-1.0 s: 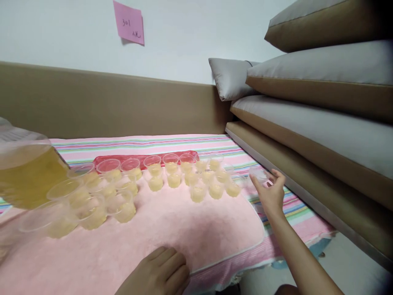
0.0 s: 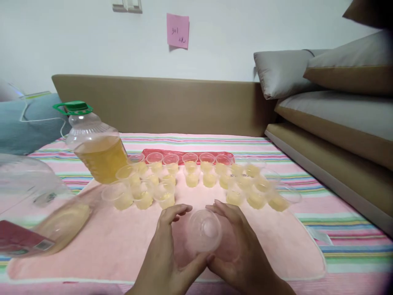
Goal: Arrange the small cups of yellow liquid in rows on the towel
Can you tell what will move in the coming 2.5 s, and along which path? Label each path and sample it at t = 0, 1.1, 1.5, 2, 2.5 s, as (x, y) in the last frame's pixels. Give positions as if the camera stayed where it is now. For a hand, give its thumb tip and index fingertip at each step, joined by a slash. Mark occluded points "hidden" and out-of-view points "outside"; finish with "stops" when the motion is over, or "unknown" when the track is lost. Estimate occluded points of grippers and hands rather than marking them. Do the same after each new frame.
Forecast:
stack of empty clear plastic cups: (204, 232) (204, 230) (237, 221) (339, 196) (321, 201)
small clear plastic cup: (204, 230) (201, 226) (176, 202) (196, 217) (199, 214)
left hand: (201, 248)/(185, 210) (193, 238)/(179, 209) (173, 217)/(151, 195) (193, 229)/(186, 204) (195, 225)/(188, 200)
right hand: (206, 248)/(217, 207) (204, 241)/(216, 204) (231, 233)/(250, 192) (321, 201)/outside (312, 191)/(351, 189)

